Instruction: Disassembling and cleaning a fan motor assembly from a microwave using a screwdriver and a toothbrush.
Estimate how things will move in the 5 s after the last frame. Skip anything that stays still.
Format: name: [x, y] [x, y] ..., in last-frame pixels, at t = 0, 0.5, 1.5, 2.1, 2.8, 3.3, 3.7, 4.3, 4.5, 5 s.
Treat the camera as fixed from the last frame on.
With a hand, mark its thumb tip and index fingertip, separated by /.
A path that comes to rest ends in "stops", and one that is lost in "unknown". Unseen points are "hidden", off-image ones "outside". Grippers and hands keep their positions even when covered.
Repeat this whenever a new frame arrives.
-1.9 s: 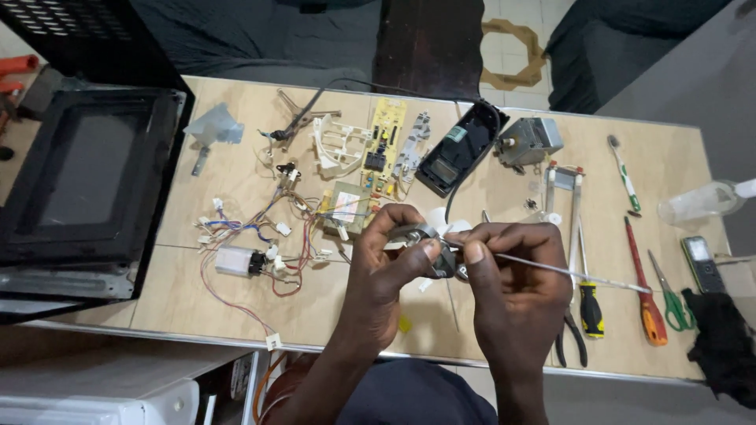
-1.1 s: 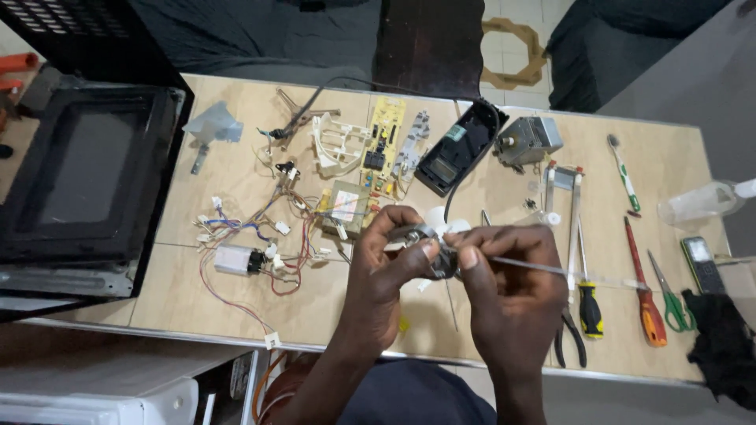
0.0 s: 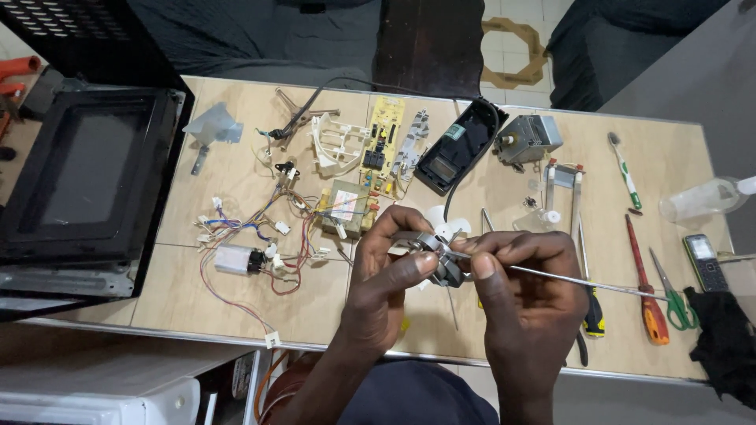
long thin metal rod tool: [560, 277] [566, 279] [590, 301] [588, 286] [585, 270] [585, 267] [579, 267] [577, 263] stops
left hand: [428, 259]/[426, 235] [435, 263]/[420, 238] [436, 276]/[435, 242] [441, 269]/[432, 238] [434, 236]/[443, 225] [438, 235]/[445, 229] [440, 233]/[449, 232] stops
right hand: [479, 255]/[505, 260] [475, 257]/[500, 260] [491, 272]/[520, 274] [486, 261]/[509, 269] [490, 246]/[513, 251] [488, 245]/[512, 252] [484, 244]/[509, 250] stops

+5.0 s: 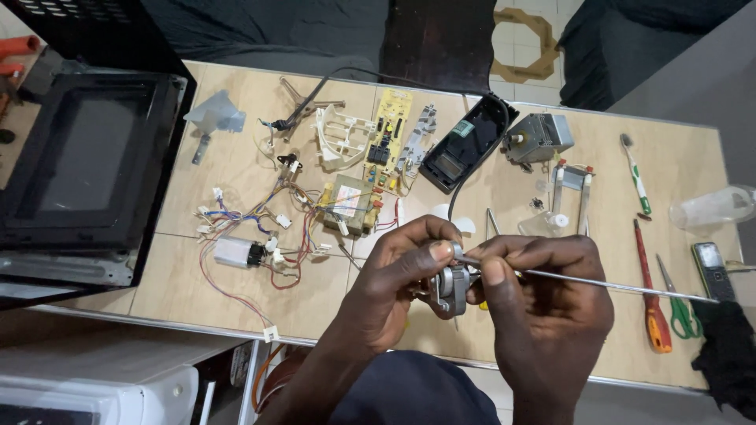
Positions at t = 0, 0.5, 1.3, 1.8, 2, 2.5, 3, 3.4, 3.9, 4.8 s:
small metal fan motor with copper coil: [448, 280] [448, 279] [444, 287] [442, 288] [439, 288] [435, 280] [436, 279] [432, 280] [438, 281] [440, 264]
long thin metal rod tool: [589, 282] [586, 281] [584, 285] [579, 289] [580, 287] [568, 292] [564, 289] [557, 292] [564, 290] [579, 297]
left hand: [448, 248]/[456, 248] [449, 250]/[455, 247] [448, 258]/[455, 256] [446, 259]/[450, 257] [446, 256]/[451, 259] [435, 250]/[441, 251] [436, 251]/[442, 249] [432, 251]/[438, 249] [430, 252]/[438, 248] [444, 283]/[440, 234]
right hand: [492, 259]/[518, 264] [491, 258]/[518, 265] [480, 268]/[507, 272] [478, 267]/[502, 271] [474, 268]/[500, 270] [464, 270]/[491, 269] [466, 265]/[491, 269] [459, 275]/[481, 274] [480, 273]/[503, 275] [492, 269]/[515, 273]

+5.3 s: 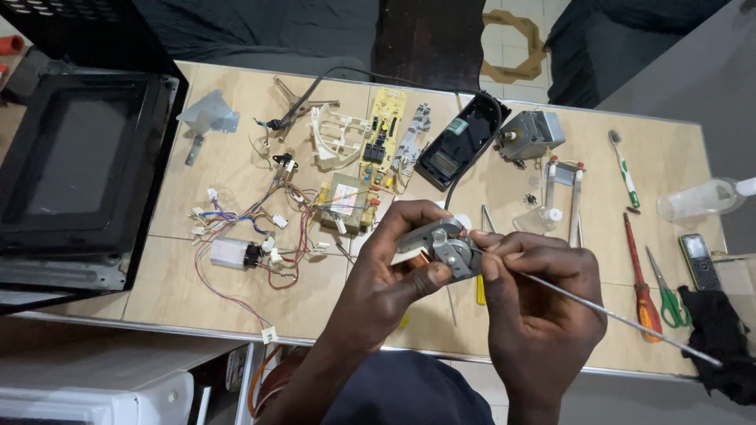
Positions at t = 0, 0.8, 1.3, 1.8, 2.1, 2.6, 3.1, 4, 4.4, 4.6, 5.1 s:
small metal fan motor with copper coil: [439, 250] [432, 244] [426, 244] [423, 245] [416, 248] [409, 248] [408, 268] [434, 284] [425, 276] [426, 279] [419, 259]
long thin metal rod tool: [594, 307] [522, 327] [521, 307] [517, 329] [513, 328] [499, 329] [534, 295] [534, 269] [559, 277] [575, 286] [586, 335]
left hand: [450, 266]/[445, 223] [440, 255]/[439, 211] [437, 258]/[434, 213] [437, 262]/[430, 212] [439, 260]/[426, 219] [441, 263]/[423, 217] [432, 289]/[437, 242] [413, 289]/[435, 246] [434, 291]/[429, 233] [456, 314]/[449, 241] [435, 286]/[433, 228]
right hand: [490, 256]/[516, 262] [472, 252]/[487, 266] [474, 258]/[493, 270] [467, 271]/[478, 270] [461, 270]/[493, 292] [450, 266]/[462, 289] [459, 274]/[487, 282] [481, 271]/[493, 269] [495, 262]/[513, 268] [498, 267]/[515, 271] [502, 295]/[524, 300]

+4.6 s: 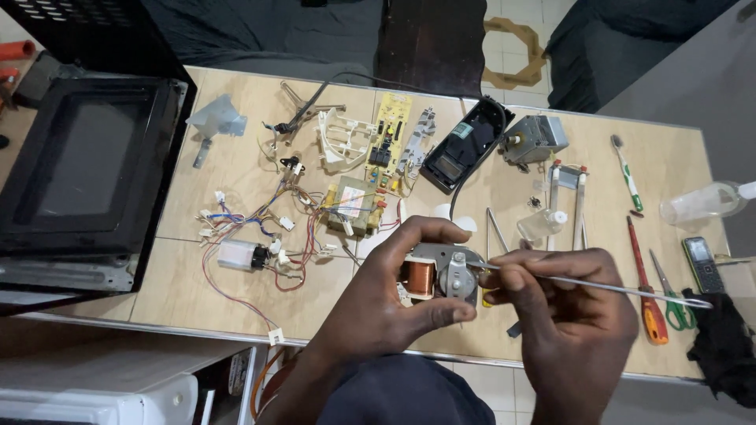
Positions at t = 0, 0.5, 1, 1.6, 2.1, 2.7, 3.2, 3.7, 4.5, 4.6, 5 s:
small metal fan motor with copper coil: [443, 276] [435, 257] [441, 254] [436, 256] [438, 256] [435, 251] [433, 245] [449, 253] [449, 245] stops
long thin metal rod tool: [589, 283] [603, 330] [586, 323] [578, 282] [571, 275] [571, 268] [564, 257] [584, 253] [590, 264] stops
left hand: [474, 310]/[464, 239] [452, 283]/[447, 227] [438, 262]/[452, 209] [439, 260]/[457, 213] [441, 259]/[453, 213] [440, 252]/[447, 207] [437, 248]/[444, 203] [450, 255]/[464, 214] [444, 247]/[466, 194] stops
right hand: [513, 265]/[529, 269] [519, 291]/[541, 296] [504, 279]/[526, 292] [508, 255]/[533, 260] [509, 251]/[529, 260] [505, 247]/[521, 259] [502, 239]/[518, 249] [526, 229]/[543, 243] [522, 243]/[547, 256] [523, 241]/[546, 255] [517, 245]/[545, 258]

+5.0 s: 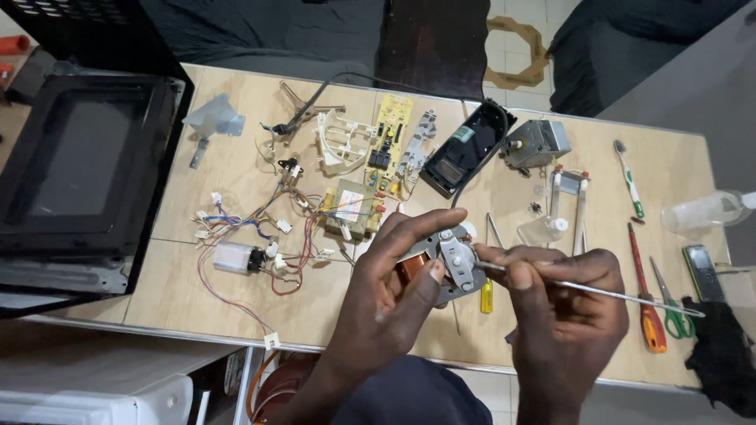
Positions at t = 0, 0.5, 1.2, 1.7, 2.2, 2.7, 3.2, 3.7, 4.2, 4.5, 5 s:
long thin metal rod tool: [589, 289] [585, 295] [568, 275] [575, 281] [583, 296] [586, 293] [575, 283] [572, 270] [574, 284] [579, 281] [581, 280]
left hand: [438, 262]/[462, 213] [440, 274]/[462, 217] [432, 270]/[452, 219] [430, 268]/[456, 225] [436, 266]/[454, 231] [454, 278]/[462, 226] [441, 271]/[456, 224] [442, 269]/[458, 223] [442, 271]/[459, 228] [449, 275]/[458, 230] [441, 272]/[458, 230]
right hand: [517, 263]/[545, 277] [513, 272]/[536, 282] [504, 252]/[522, 265] [509, 261]/[528, 273] [518, 265]/[537, 277] [514, 268]/[540, 280] [506, 261]/[530, 273] [509, 250]/[526, 262] [532, 251]/[538, 267] [520, 252]/[533, 270] [515, 254]/[533, 271]

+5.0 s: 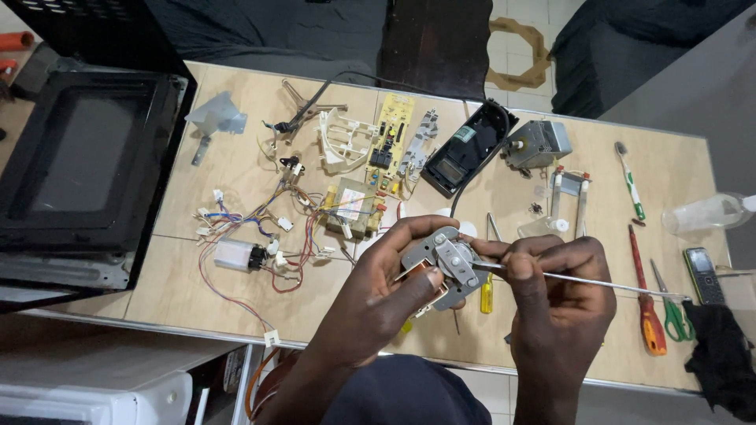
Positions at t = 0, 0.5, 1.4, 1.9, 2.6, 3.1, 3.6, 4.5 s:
small metal fan motor with copper coil: [442, 267] [441, 272] [438, 278] [439, 280] [438, 284] [444, 297] stops
long thin metal rod tool: [581, 280] [577, 280] [570, 281] [571, 279] [565, 273] [560, 263] [566, 276] [570, 295]
left hand: [443, 271]/[459, 229] [442, 283]/[457, 232] [442, 285]/[454, 238] [444, 287]/[453, 243] [443, 290]/[455, 250] [450, 302]/[463, 262] [449, 294]/[461, 255] [444, 294]/[458, 257]
right hand: [516, 253]/[534, 270] [517, 254]/[531, 273] [511, 254]/[519, 280] [508, 252]/[518, 277] [511, 252]/[524, 276] [505, 250]/[511, 274] [503, 265]/[509, 282] [512, 275]/[526, 299]

